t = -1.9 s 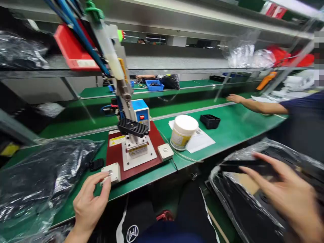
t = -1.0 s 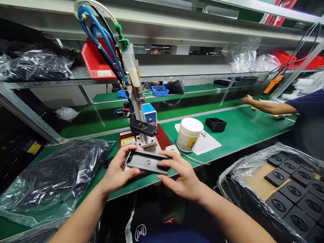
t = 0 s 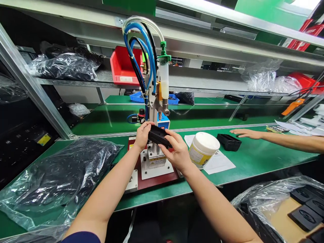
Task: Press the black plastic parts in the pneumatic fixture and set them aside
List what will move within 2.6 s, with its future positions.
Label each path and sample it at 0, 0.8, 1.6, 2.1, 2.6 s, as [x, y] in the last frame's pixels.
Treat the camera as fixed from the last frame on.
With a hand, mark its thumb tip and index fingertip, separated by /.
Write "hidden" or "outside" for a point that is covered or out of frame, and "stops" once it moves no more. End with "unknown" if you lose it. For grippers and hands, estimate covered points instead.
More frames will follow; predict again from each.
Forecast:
black ribbed plastic housing: [159, 140] [156, 141] [159, 139] [159, 136] [162, 156]
black plastic cover shell: [160, 134] [159, 136] [162, 134] [161, 131] [163, 150]
right hand: [162, 144]/[162, 139] [160, 145]/[163, 134] [160, 142]/[167, 129] [163, 141]/[169, 128] [172, 155]/[174, 139]

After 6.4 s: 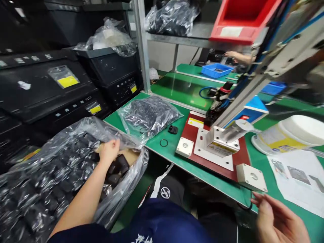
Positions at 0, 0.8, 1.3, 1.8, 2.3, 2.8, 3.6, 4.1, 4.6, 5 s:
black ribbed plastic housing: hidden [116, 167] [152, 160] [238, 132] [233, 128] [235, 130] [233, 130] [235, 132] [232, 126] [232, 126]
left hand: [123, 143]/[122, 149] [116, 153]/[117, 152] [140, 156]/[137, 162] [241, 120]/[240, 119] [247, 108]/[245, 114] [251, 109]/[251, 117] [239, 108]/[241, 114] [237, 112]/[240, 117] [218, 113]/[218, 111] [169, 149]/[169, 149]
right hand: [259, 200]/[261, 194] [199, 181]/[197, 176] [186, 182]/[177, 158] [277, 153]/[282, 134] [251, 138]/[271, 128] [254, 140]/[266, 130] [252, 139]/[260, 127] [255, 143]/[257, 129] [274, 148]/[286, 133] [272, 192]/[269, 185]

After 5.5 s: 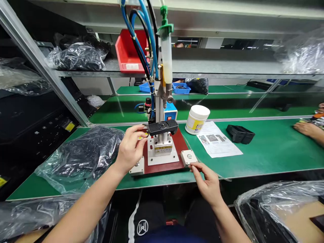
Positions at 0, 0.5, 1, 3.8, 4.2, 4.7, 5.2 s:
black plastic cover shell: hidden hidden hidden outside [279, 202] [183, 196] [178, 195]
left hand: [142, 140]/[145, 139] [166, 129]/[164, 129] [166, 138]/[169, 123] unknown
right hand: [194, 169]/[191, 166] [202, 178]/[198, 174] [201, 175]/[197, 172] outside [261, 198]/[275, 180] [192, 202]/[192, 179] [190, 201]/[188, 178]

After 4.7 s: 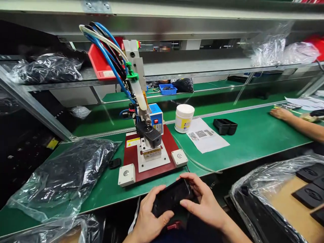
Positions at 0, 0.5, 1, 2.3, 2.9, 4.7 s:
black ribbed plastic housing: [149, 133] [149, 133] [149, 133] [148, 132] [146, 133] [174, 161]
black plastic cover shell: [173, 197] [169, 198] [169, 199] [148, 126] [146, 127] [175, 157]
left hand: [172, 214]/[165, 188] [170, 212]/[163, 189] [168, 213]/[162, 189] [136, 127]/[138, 127] [134, 129]/[138, 130] unknown
right hand: [181, 202]/[181, 178] [180, 201]/[178, 178] [180, 202]/[178, 178] [156, 126]/[153, 118] [160, 121]/[152, 122] [198, 153]/[190, 140]

